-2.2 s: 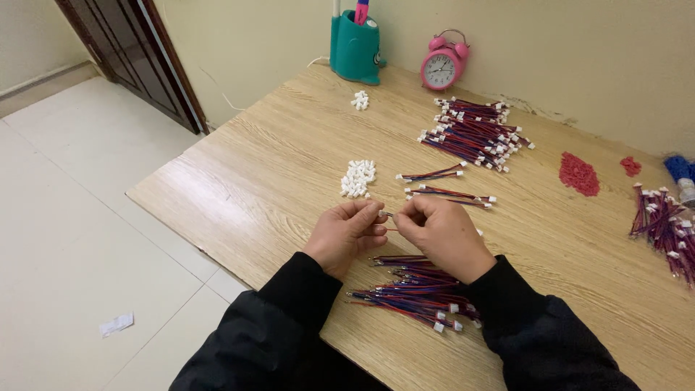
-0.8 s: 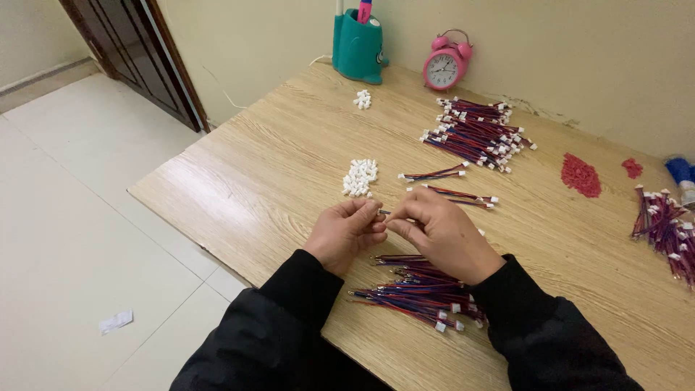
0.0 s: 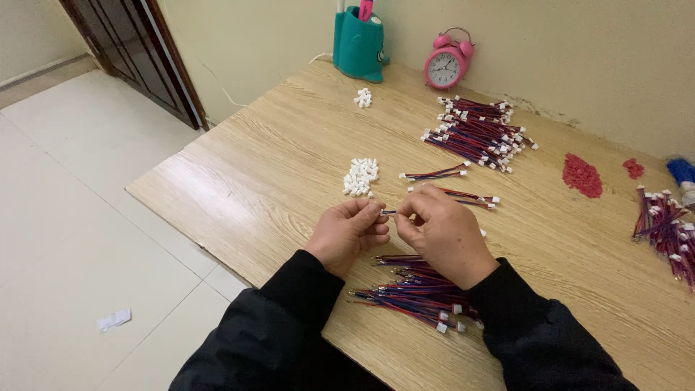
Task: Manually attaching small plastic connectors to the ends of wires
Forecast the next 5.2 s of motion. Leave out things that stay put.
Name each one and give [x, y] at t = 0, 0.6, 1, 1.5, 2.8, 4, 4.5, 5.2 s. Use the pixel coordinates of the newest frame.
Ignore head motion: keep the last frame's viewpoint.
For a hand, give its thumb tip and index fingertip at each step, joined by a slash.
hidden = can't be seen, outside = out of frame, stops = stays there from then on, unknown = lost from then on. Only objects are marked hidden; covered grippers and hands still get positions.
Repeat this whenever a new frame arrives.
red and blue wire with white plug: [407, 216] [408, 216] [405, 218] [425, 214] [414, 202] stops
red and blue wire with white plug: hidden hidden hidden hidden [422, 236] [409, 221] [396, 235] [395, 225]
left hand: [377, 205]/[382, 208] [376, 205]/[381, 206] [379, 205]/[383, 207] [385, 211]/[384, 205] [420, 231]/[424, 231] [374, 232]/[378, 232] [387, 239]/[387, 238] [379, 228]/[381, 229]
right hand: [398, 216]/[404, 222] [398, 214]/[404, 220] [392, 216]/[400, 221] [414, 216]/[413, 211] [445, 226]/[432, 222] [442, 212]/[439, 190] [402, 229]/[398, 225] [400, 220]/[393, 223]

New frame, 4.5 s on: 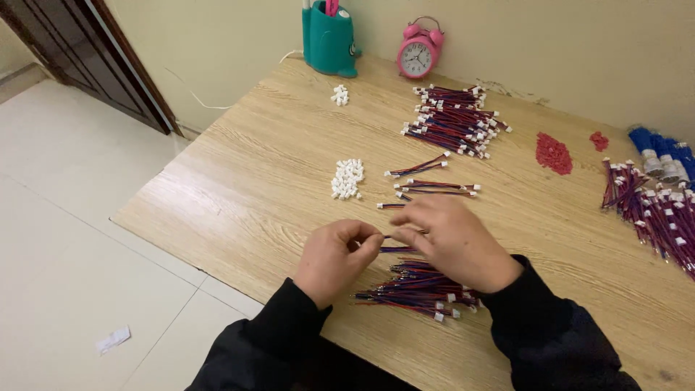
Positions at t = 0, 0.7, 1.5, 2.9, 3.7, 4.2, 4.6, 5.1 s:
red and blue wire with white plug: [389, 236] [386, 226] [391, 221] [385, 231] stops
left hand: [381, 239]/[380, 238] [371, 229]/[373, 229] [347, 191]/[345, 183] [365, 225]/[368, 216] [364, 225]/[368, 217] [365, 227]/[371, 218] stops

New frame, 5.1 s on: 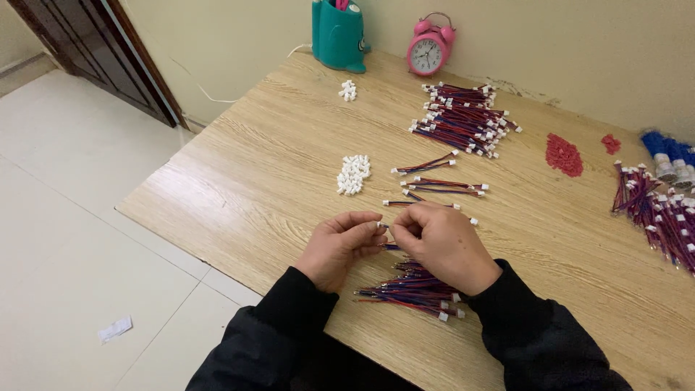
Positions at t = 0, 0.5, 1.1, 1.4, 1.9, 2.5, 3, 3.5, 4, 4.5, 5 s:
right hand: [395, 230]/[399, 232] [394, 227]/[397, 231] [398, 225]/[397, 226] [395, 226]/[394, 229] [394, 223]/[392, 227] [394, 225]/[394, 229] [394, 227]/[396, 231] [396, 229]/[399, 233] [392, 228]/[396, 232] [386, 229]/[382, 233] [386, 228]/[388, 231]

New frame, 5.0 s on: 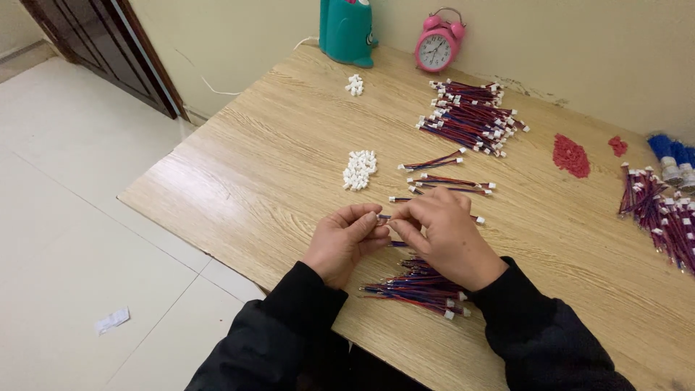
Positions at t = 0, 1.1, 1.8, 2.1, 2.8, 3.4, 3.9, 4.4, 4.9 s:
red and blue wire with white plug: [402, 222] [402, 218] [420, 208] [432, 201] stops
small white plastic connector: [377, 216] [375, 215] [389, 207] hidden hidden [392, 200] stops
red and blue wire with white plug: [400, 243] [400, 243] [400, 243] [400, 243] [443, 233] [434, 231] [403, 214] [398, 213] [391, 222]
left hand: [374, 216]/[379, 210] [373, 215]/[378, 209] [387, 211]/[388, 203] [396, 188]/[394, 175] [439, 243]/[440, 213] [391, 231]/[395, 227] [388, 221]/[389, 215] [383, 217]/[382, 214] [376, 223]/[379, 221]
right hand: [393, 224]/[396, 227] [394, 216]/[397, 217] [408, 212]/[405, 204] [459, 231]/[454, 226] [463, 236]/[459, 235] [476, 232]/[472, 229] [407, 216]/[406, 218] [404, 212]/[398, 209] [393, 221]/[389, 220]

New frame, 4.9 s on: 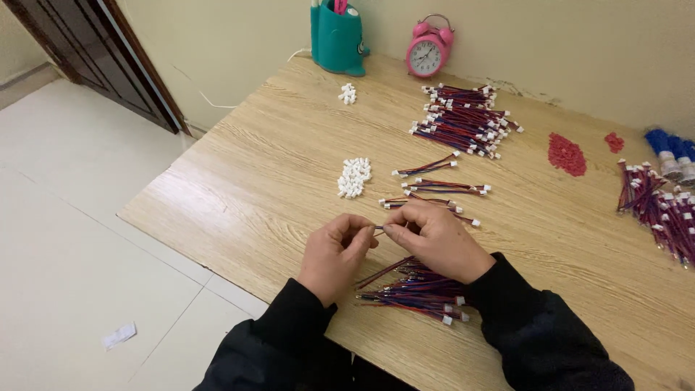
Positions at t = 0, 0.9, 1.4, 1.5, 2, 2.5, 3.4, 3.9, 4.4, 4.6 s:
small white plastic connector: hidden hidden hidden hidden hidden [354, 217] [370, 225] stops
left hand: [371, 229]/[374, 227] [359, 196]/[357, 191] [360, 205]/[355, 203] [358, 212]/[357, 209] [356, 223]/[360, 216] [352, 222]/[355, 213] [365, 223]/[367, 211] [367, 231]/[370, 217] stops

